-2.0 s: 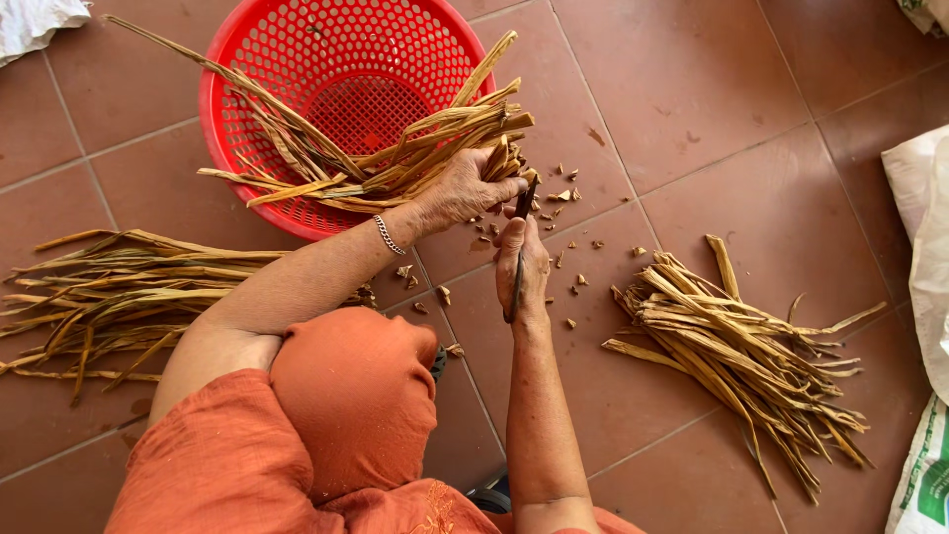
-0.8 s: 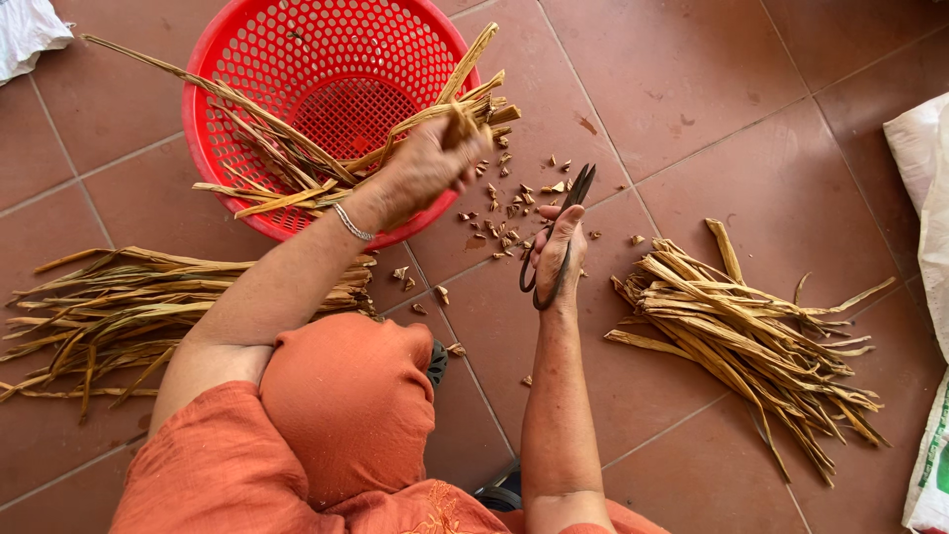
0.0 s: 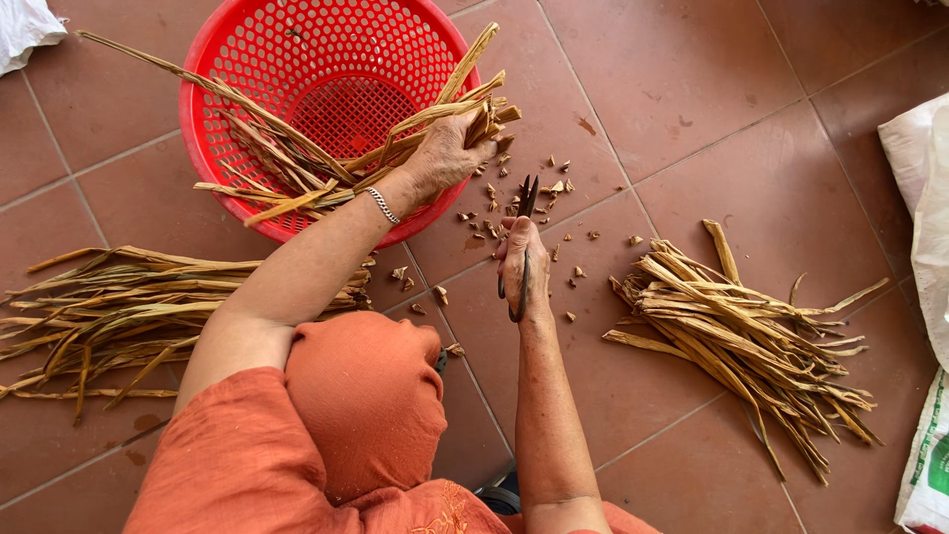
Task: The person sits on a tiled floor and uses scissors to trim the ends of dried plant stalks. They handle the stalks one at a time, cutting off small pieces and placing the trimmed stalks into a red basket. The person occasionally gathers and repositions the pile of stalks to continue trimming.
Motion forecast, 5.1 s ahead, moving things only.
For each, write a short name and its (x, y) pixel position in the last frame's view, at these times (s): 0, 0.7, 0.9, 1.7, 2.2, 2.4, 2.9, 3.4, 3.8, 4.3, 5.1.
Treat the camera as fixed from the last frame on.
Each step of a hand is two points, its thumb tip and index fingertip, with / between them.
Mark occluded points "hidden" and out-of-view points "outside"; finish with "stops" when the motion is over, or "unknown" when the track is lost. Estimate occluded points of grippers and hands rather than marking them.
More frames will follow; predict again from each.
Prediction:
black metal scissors: (523, 240) (517, 240) (516, 238) (509, 244) (513, 243) (510, 243) (507, 242) (522, 242) (523, 246) (533, 244) (559, 258)
bunch of dried stalks: (430, 151) (428, 164) (429, 162) (428, 162) (433, 162) (434, 161) (433, 161) (433, 168) (437, 173) (436, 176) (414, 147)
left hand: (495, 146)/(493, 135) (510, 186)/(505, 187) (511, 191)/(508, 190) (505, 189)/(499, 193) (507, 181)/(496, 191) (508, 184)/(499, 192) (503, 188)/(492, 194) (516, 197)/(515, 197) (518, 202)/(512, 207) (512, 213)/(503, 216) (483, 133)/(476, 117)
right hand: (526, 220)/(505, 224) (514, 219)/(503, 224) (515, 220)/(501, 218) (507, 229)/(492, 236) (514, 234)/(494, 234) (512, 231)/(495, 239) (509, 231)/(492, 238) (515, 216)/(503, 218) (535, 219)/(503, 235) (567, 216)/(514, 226) (572, 232)/(537, 238)

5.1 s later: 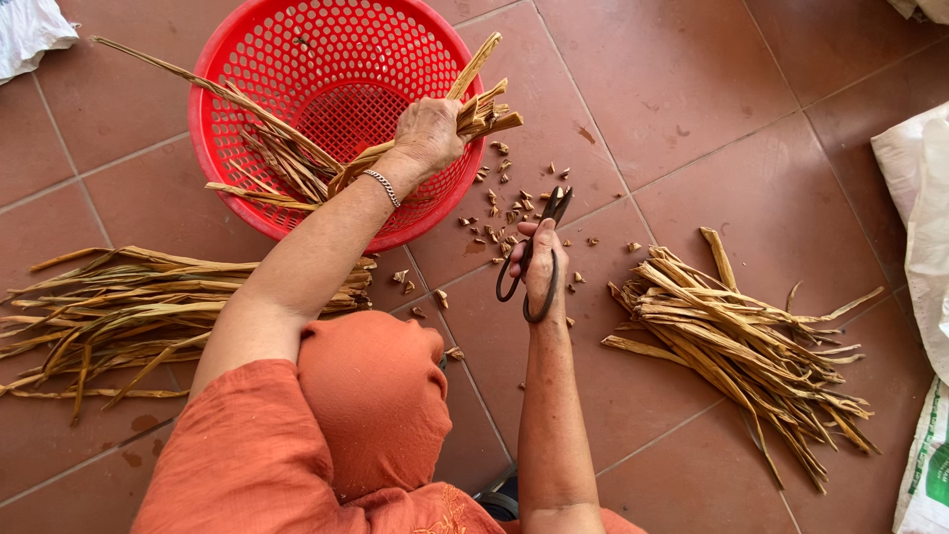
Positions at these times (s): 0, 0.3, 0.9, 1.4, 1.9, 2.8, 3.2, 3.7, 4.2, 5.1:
black metal scissors: (540, 248) (529, 251) (524, 244) (518, 239) (526, 237) (542, 257) (524, 248) (529, 245) (528, 238) (555, 266)
bunch of dried stalks: (408, 148) (417, 149) (431, 170) (434, 170) (435, 173) (434, 149) (434, 179) (441, 188) (444, 186) (449, 164)
left hand: (470, 136)/(464, 121) (483, 140)/(477, 126) (520, 182)/(517, 175) (520, 181)/(518, 182) (521, 190)/(516, 189) (494, 129)/(487, 110) (512, 172)/(503, 170) (527, 189)/(522, 194) (530, 189)/(529, 194) (521, 141)/(517, 129)
right hand: (550, 223)/(520, 230) (535, 228)/(509, 231) (521, 217)/(507, 216) (518, 216)/(505, 216) (527, 216)/(507, 220) (550, 235)/(519, 243) (518, 226)/(511, 226) (525, 218)/(517, 221) (528, 219)/(512, 232) (559, 242)/(531, 248)

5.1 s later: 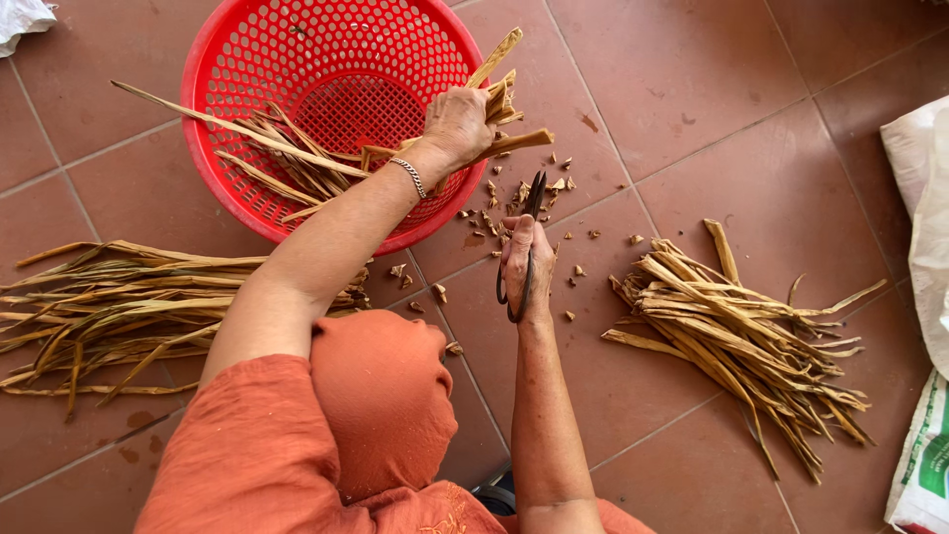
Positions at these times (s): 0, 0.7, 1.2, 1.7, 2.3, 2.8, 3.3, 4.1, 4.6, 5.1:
black metal scissors: (526, 240) (527, 235) (533, 230) (530, 220) (522, 216) (523, 215) (558, 206) (459, 181) (463, 179) (502, 204)
bunch of dried stalks: (430, 145) (433, 148) (437, 151) (432, 153) (441, 162) (450, 161) (451, 140) (368, 67) (385, 31) (396, 6)
left hand: (498, 124)/(494, 113) (498, 137)/(485, 126) (509, 156)/(498, 139) (499, 160)/(487, 151) (518, 168)/(513, 166) (527, 168)/(527, 167) (510, 118)/(511, 118) (384, 20)/(389, 21) unknown
right hand: (528, 217)/(506, 225) (527, 214)/(508, 219) (535, 208)/(513, 216) (532, 198)/(511, 206) (520, 192)/(505, 194) (527, 195)/(508, 195) (567, 185)/(538, 189) (444, 175)/(455, 138) (448, 181)/(463, 151) (480, 201)/(493, 186)

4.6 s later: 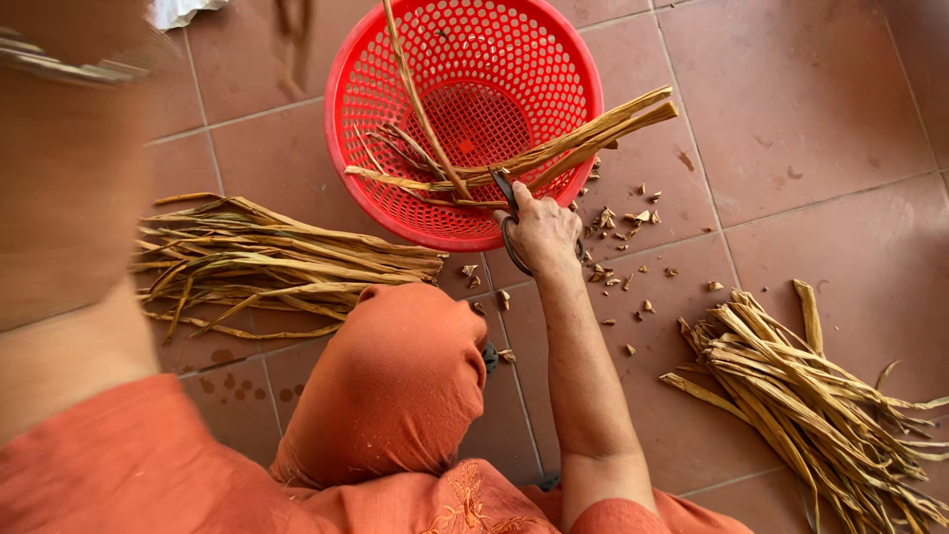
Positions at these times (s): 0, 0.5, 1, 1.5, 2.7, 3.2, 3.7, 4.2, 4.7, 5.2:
black metal scissors: (512, 217) (545, 251) (550, 252) (589, 245) (606, 268) (621, 283) (623, 286) (624, 287) (616, 290) (615, 285)
bunch of dried stalks: (447, 71) (471, 43) (515, 88) (503, 128) stops
small handful of dried stalks: hidden hidden hidden hidden (571, 207) (570, 223) (588, 136) (594, 209) (591, 216) (588, 222)
right hand: (496, 216)/(517, 188) (522, 245)/(541, 230) (529, 246)/(542, 228) (568, 233)/(578, 218) (611, 258)/(595, 234) (637, 269)/(607, 258) (638, 266)/(609, 263) (629, 267)/(618, 245) (623, 270)/(604, 264) (628, 274)/(598, 267)

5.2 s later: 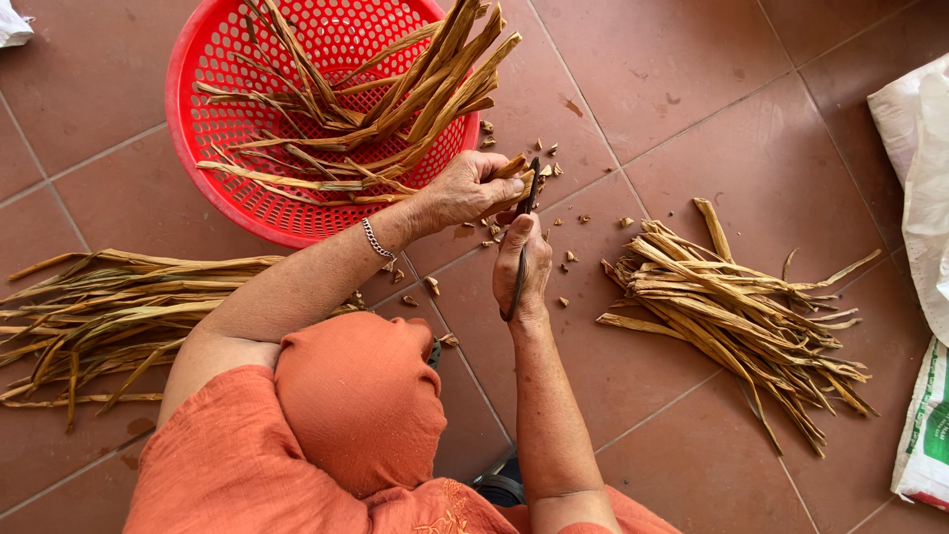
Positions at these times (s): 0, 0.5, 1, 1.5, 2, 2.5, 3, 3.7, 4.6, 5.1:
black metal scissors: (522, 234) (547, 234) (535, 242) (530, 237) (526, 236) (533, 229) (541, 234) stops
small handful of dried stalks: (482, 181) (428, 114) (467, 70) (483, 159) (485, 166) (486, 166) (458, 104) (486, 167) (456, 94) (467, 132)
left hand: (520, 186)/(520, 193) (472, 95)/(459, 80) (519, 49)/(517, 30) (518, 159)/(516, 164) (529, 171)/(530, 176) (523, 177)/(519, 184) (487, 108)/(483, 92) (530, 175)/(520, 178) (496, 87)/(487, 84) (517, 120)/(509, 111)
right hand: (526, 220)/(506, 222) (550, 206)/(530, 209) (536, 219)/(516, 222) (523, 214)/(521, 199) (527, 217)/(513, 211) (541, 211)/(513, 215) (550, 210)/(522, 213) (534, 209)/(516, 205) (558, 210)/(528, 214) (539, 214)/(522, 212)

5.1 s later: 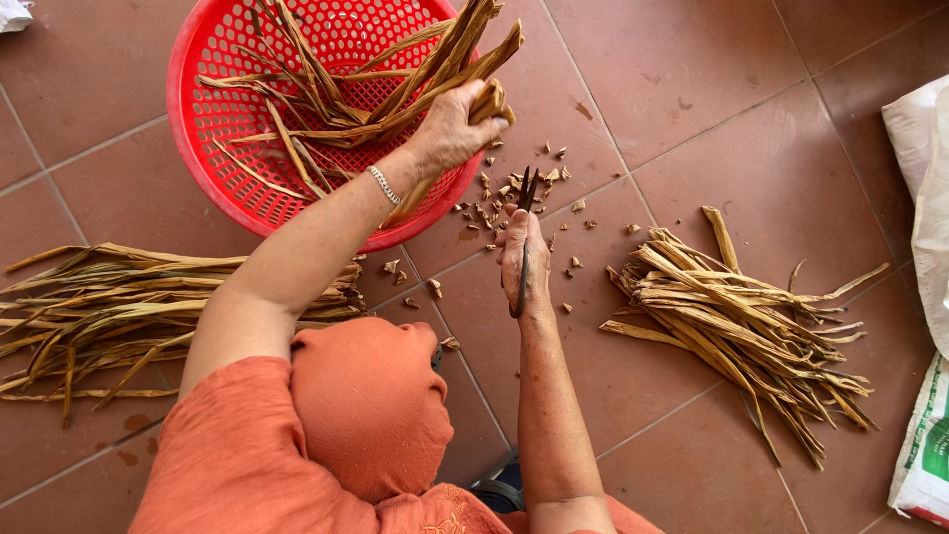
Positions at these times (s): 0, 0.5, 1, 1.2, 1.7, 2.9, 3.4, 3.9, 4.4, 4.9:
black metal scissors: (523, 234) (520, 225) (521, 224) (542, 216) (531, 234) (516, 223) (511, 224) (531, 216) (560, 217) (557, 217)
bunch of dried stalks: (385, 108) (385, 108) (385, 108) (385, 108) (409, 87) (428, 74) (428, 74) (428, 74) (428, 74) hidden
small handful of dried stalks: (457, 133) (479, 152) (480, 152) (483, 151) (487, 50) hidden hidden hidden hidden hidden
large bundle of long dried stalks: (145, 311) (145, 311) (145, 311) (145, 311) (145, 311) (118, 292) (133, 288) (14, 267) (274, 23) (347, 66)
left hand: (504, 124)/(497, 115) (520, 163)/(519, 167) (522, 167)/(523, 169) (521, 165)/(522, 165) (541, 48)/(528, 3) (291, 323)/(307, 248) (299, 277)/(303, 244) (111, 263)/(90, 221) (400, 28)/outside (496, 71)/outside
right hand: (522, 214)/(509, 211) (515, 201)/(510, 193) (520, 205)/(506, 212) (541, 197)/(526, 197) (535, 207)/(514, 211) (514, 193)/(503, 204) (503, 197)/(494, 202) (527, 190)/(512, 198) (555, 190)/(539, 194) (557, 191)/(540, 197)

